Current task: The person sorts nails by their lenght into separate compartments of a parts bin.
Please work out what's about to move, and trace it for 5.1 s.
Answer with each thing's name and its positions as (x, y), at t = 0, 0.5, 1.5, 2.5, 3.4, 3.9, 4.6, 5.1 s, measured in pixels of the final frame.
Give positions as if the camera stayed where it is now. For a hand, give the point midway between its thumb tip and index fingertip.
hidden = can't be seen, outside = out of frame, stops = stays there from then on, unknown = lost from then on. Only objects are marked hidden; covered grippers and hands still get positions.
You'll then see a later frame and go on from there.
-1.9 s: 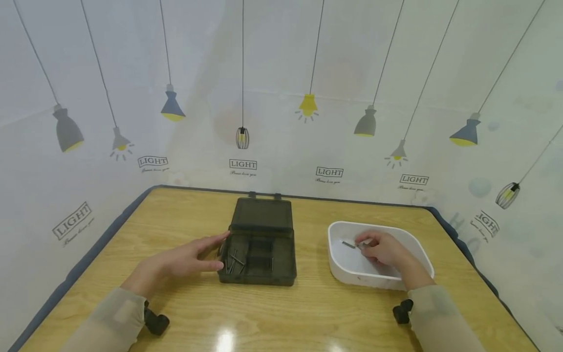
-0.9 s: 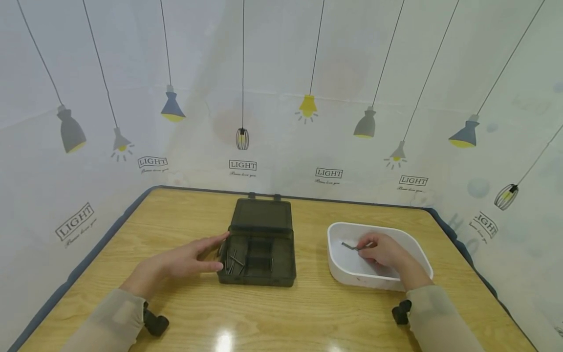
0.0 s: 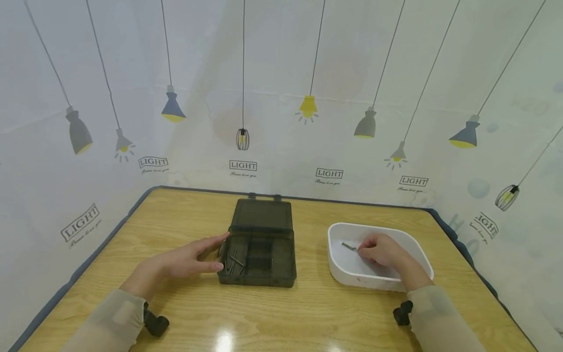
short metal nail: (358, 248) (355, 238) (324, 233) (283, 246) (278, 260) stops
right hand: (356, 249) (354, 239) (323, 231) (287, 243) (283, 246) (311, 233) (363, 238) (364, 247)

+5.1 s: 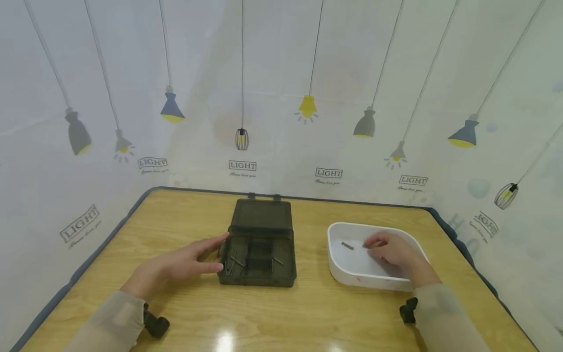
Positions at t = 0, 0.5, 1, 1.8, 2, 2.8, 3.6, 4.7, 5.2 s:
short metal nail: (367, 246) (361, 249) (359, 250) (367, 252) (364, 246) (341, 234) (300, 244) (283, 245) (288, 260)
right hand: (364, 246) (359, 247) (357, 248) (364, 249) (361, 244) (338, 231) (299, 237) (282, 242) (299, 231)

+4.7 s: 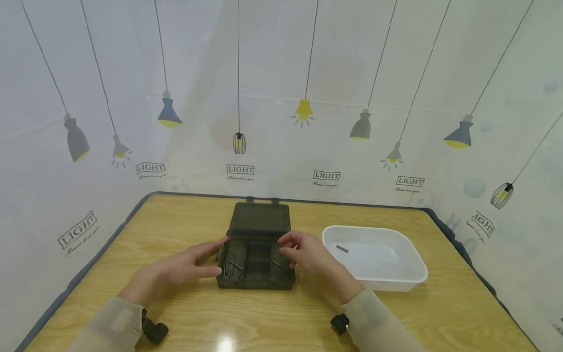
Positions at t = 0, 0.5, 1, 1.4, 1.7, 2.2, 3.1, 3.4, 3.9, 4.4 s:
short metal nail: (281, 248) (287, 263) stops
short metal nail: (342, 248) (342, 248) (342, 248) (342, 248) (342, 248) (343, 250) (345, 254) (346, 250) (349, 241) (340, 229)
right hand: (280, 245) (297, 234) (334, 231) (345, 245) (343, 247) (343, 250) (346, 252) (346, 249) (347, 238) (338, 229)

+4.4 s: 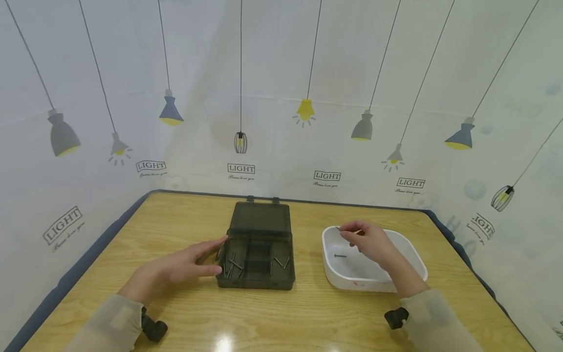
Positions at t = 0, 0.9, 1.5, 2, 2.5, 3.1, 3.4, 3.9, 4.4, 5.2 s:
short metal nail: (340, 230) (303, 233) (285, 236) (279, 240) (279, 246) (282, 257) stops
right hand: (338, 229) (302, 230) (288, 237) (283, 240) (282, 242) (298, 236) (319, 234) (334, 245) (335, 253) (336, 255)

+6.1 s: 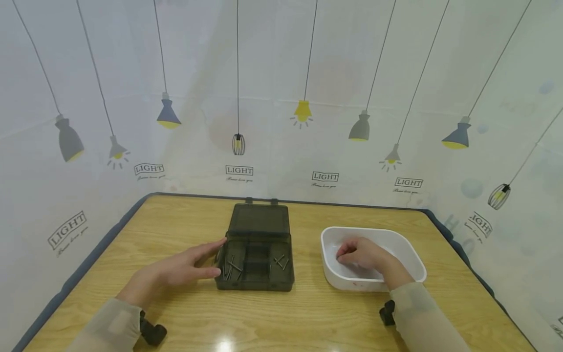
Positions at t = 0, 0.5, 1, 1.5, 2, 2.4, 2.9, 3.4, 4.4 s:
short metal nail: (339, 259) (340, 258) (341, 258) (334, 243) (320, 232) (308, 236) (292, 234) (283, 235) (278, 246)
right hand: (337, 255) (338, 254) (338, 253) (332, 241) (319, 229) (308, 228) (294, 230) (285, 232) (281, 240)

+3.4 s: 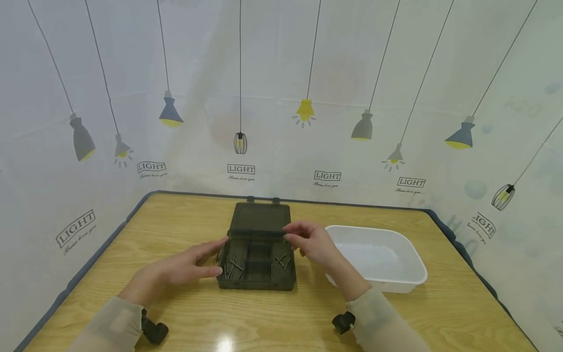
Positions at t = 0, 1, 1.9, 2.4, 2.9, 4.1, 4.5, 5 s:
short metal nail: (284, 234) (280, 245) (275, 262) stops
right hand: (286, 231) (282, 239) (285, 223) (289, 215) (289, 220) (290, 222) (292, 218) (291, 212)

